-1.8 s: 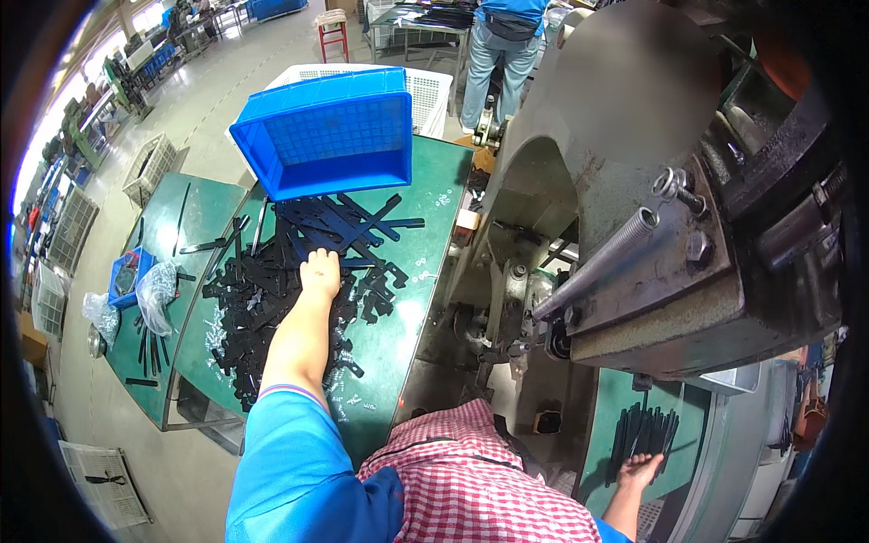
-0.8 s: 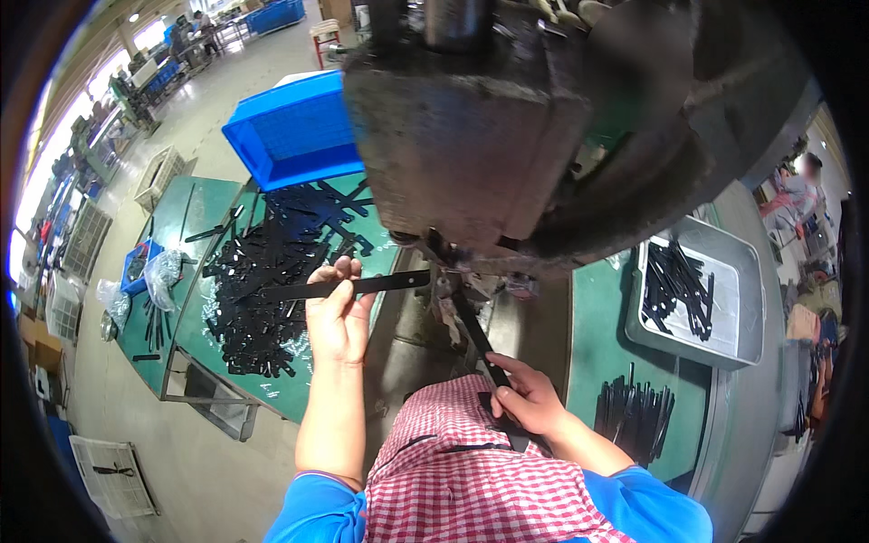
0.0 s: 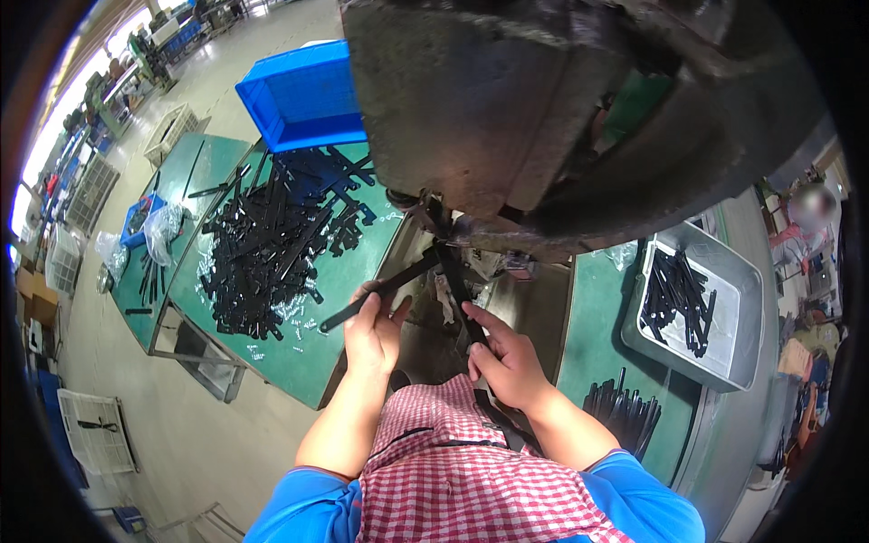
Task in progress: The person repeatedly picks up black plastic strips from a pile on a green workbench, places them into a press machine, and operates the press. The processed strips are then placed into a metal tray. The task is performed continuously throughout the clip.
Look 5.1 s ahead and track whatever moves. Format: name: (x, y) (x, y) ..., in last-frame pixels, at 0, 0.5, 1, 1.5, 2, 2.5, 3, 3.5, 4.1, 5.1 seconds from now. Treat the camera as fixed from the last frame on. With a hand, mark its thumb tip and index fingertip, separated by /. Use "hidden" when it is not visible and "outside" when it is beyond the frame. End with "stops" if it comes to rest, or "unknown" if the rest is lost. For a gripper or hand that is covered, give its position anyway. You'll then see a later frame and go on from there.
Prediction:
long black strip with holes: (380, 291) (393, 307) (424, 317) (424, 317) (424, 317) (424, 317) (424, 317) (424, 317) (435, 322) (440, 326)
long black strip with holes: (462, 301) (466, 302) (456, 320) (456, 320) (456, 320) (456, 320) (456, 320) (456, 320) (458, 322) (469, 348)
small black bracket: hidden hidden hidden hidden (265, 320) (378, 298) (448, 313) (470, 264) hidden hidden
left hand: (376, 297)/(372, 283) (364, 350)/(361, 331) (336, 362)/(341, 350) (293, 350)/(290, 347) (279, 326)/(273, 328) (383, 313)/(383, 309) (435, 339)/(435, 321) (382, 279)/(391, 282) (444, 256)/(449, 234) (430, 314)/(437, 324)
right hand: (477, 350)/(467, 309) (480, 359)/(476, 318) (491, 323)/(502, 282) (491, 229)/(492, 218) (457, 257)/(455, 243) (447, 253)/(452, 242) (452, 303)/(452, 293) (481, 258)/(479, 243) (461, 234)/(466, 217) (527, 235)/(522, 226)

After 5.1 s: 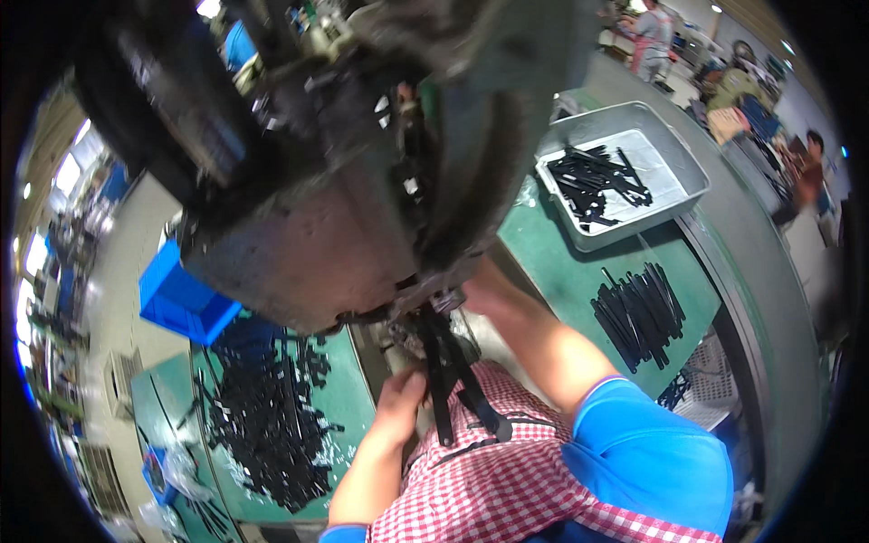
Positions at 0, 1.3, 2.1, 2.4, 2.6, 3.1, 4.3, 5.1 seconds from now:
clear plastic bag of rivets: (527, 194) (527, 194) (495, 168) (490, 177) (490, 174) (492, 175) (486, 185) (519, 187)
left hand: (421, 377)/(433, 377) (465, 415)/(460, 412) (469, 408)/(461, 405) (483, 398)/(476, 399) (482, 397)/(475, 399) (471, 404)/(462, 408) (463, 413)/(453, 415) (459, 392)/(452, 389)
right hand: (437, 257)/(428, 253) (498, 206)/(497, 207) (483, 166)/(483, 166) (488, 184)/(485, 185) (472, 183)/(470, 181) (465, 196)/(479, 174) (472, 176)/(472, 173) (517, 93)/(516, 90)

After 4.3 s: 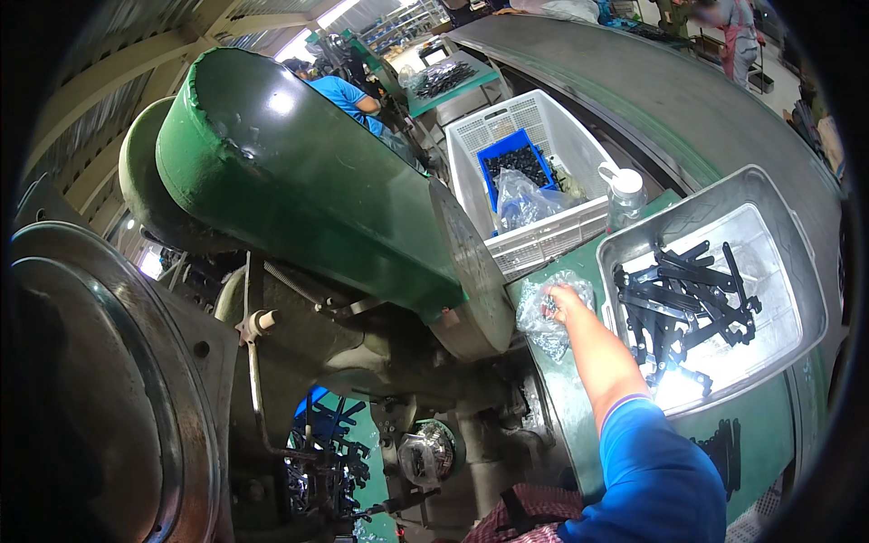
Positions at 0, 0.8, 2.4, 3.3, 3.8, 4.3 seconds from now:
clear plastic bag of rivets: (554, 311) (561, 366) stops
long black strip with holes: hidden hidden hidden (324, 499) (344, 504) (380, 530)
long black strip with holes: hidden hidden hidden (671, 466) (616, 495) outside
left hand: outside/(450, 540) (450, 534)/(451, 526) (344, 489)/(336, 483) (338, 501)/(330, 496) (359, 499)/(351, 496) outside/(374, 537)
right hand: (543, 290)/(546, 283) (569, 222)/(572, 210) unknown

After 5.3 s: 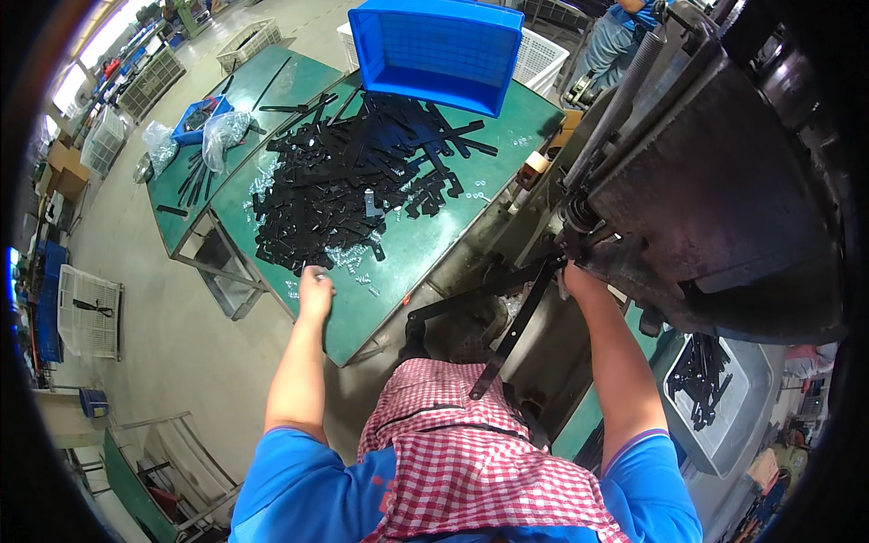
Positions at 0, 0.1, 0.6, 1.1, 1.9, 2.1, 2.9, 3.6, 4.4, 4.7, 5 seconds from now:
long black strip with holes: (482, 291) (482, 291) (482, 291) (482, 291) (482, 291) (482, 291) (482, 291) (482, 291) (484, 313) (477, 317) (482, 323)
small black bracket: hidden hidden hidden (295, 246) (476, 333) (528, 337) (557, 266) (552, 283) (555, 284) (554, 274) (554, 283)
left hand: (325, 280)/(324, 272) (309, 273)/(306, 268) (323, 259)/(313, 261) (285, 244)/(286, 248) (486, 342)/(485, 333) (507, 346)/(517, 337) (478, 277)/(490, 266) (480, 296)/(480, 290) (502, 321)/(499, 325) (494, 326)/(484, 337) (497, 330)/(477, 352)
right hand: (574, 247)/(576, 237) (572, 246)/(576, 236) (586, 255)/(590, 246) (566, 267)/(570, 256) (545, 324)/(543, 317) (550, 332)/(527, 329) (563, 260)/(577, 244) (496, 332)/(506, 321) (556, 278)/(562, 270) (565, 251)/(579, 242) (570, 278)/(564, 270)

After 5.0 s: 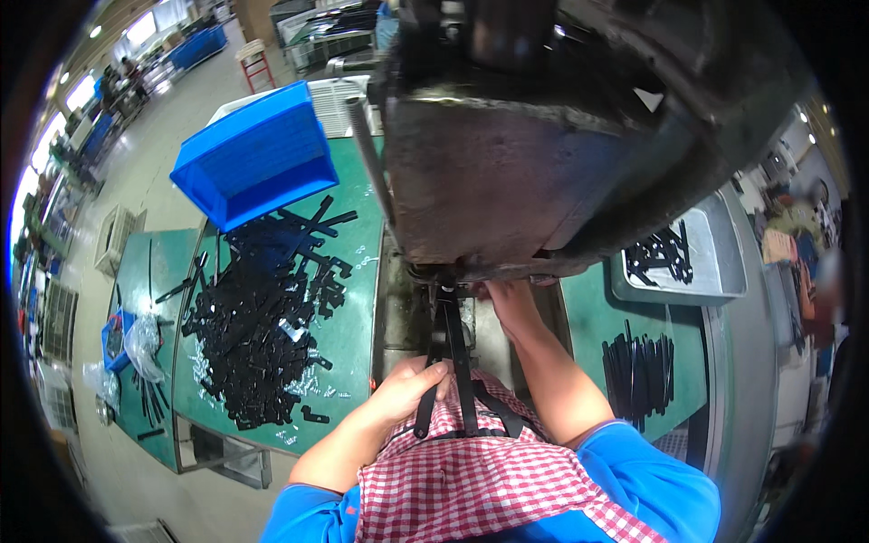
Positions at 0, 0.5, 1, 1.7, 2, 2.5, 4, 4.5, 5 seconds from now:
long black strip with holes: (433, 364) (628, 259) hidden hidden hidden hidden hidden hidden hidden
long black strip with holes: (460, 361) (637, 281) hidden hidden hidden hidden hidden hidden hidden
small black bracket: (466, 291) (663, 259) hidden hidden hidden hidden hidden hidden hidden
long black strip with holes: hidden hidden hidden (243, 371) (254, 400) (415, 338) (430, 348) stops
long black strip with holes: hidden hidden (621, 361) (583, 325) (547, 349) (492, 351) (459, 350) stops
small black bracket: hidden hidden hidden hidden hidden hidden (277, 385) (266, 371) (410, 271)
left hand: (445, 363)/(445, 388) (481, 383)/(482, 366) (445, 381)/(437, 366) (250, 373)/(252, 375) (241, 373)/(249, 381) (411, 361)/(412, 383) (290, 394)/(266, 388) (279, 372)/(276, 373) (402, 276)/(401, 280)
right hand: (476, 276)/(468, 271) (647, 277)/(631, 275) (614, 370)/(626, 362) (583, 324)/(574, 321) (545, 326)/(533, 332) (483, 325)/(471, 303) (477, 279)/(477, 271) (466, 286)/(465, 275) (465, 278)/(468, 259)

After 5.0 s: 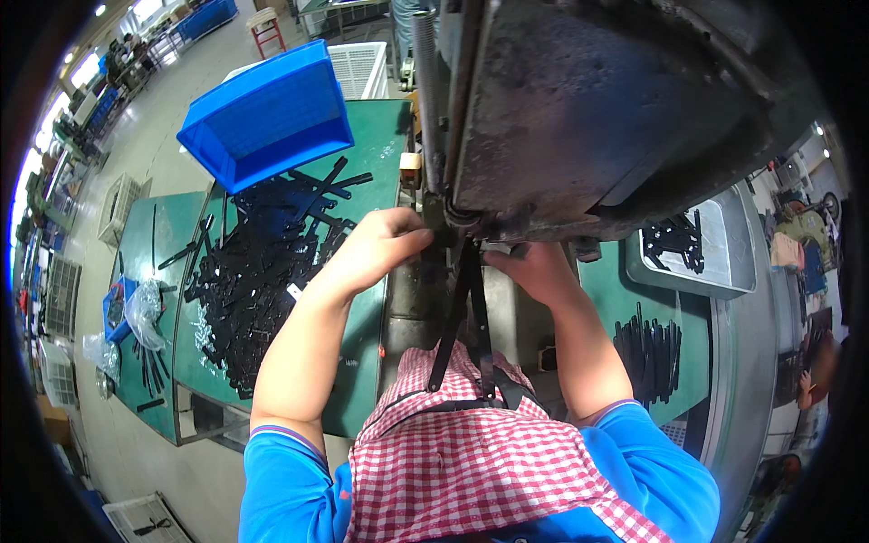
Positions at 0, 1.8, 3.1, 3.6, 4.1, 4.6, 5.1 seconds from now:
long black strip with holes: hidden hidden hidden hidden (258, 257) (326, 271) (460, 294)
pair of long black strips: hidden hidden hidden (679, 344) (638, 354) (522, 298) (529, 314)
left hand: (426, 238)/(424, 242) (467, 310)/(469, 314) (426, 354)/(427, 350) (286, 309)/(277, 291) (279, 280)/(274, 276) (375, 344)/(364, 354) (455, 407)/(456, 402)
right hand: (492, 245)/(495, 225) (472, 233)/(469, 219) (629, 355)/(639, 343) (678, 344)/(681, 349) (654, 331)/(648, 327) (527, 286)/(516, 296) (527, 299)/(522, 307)

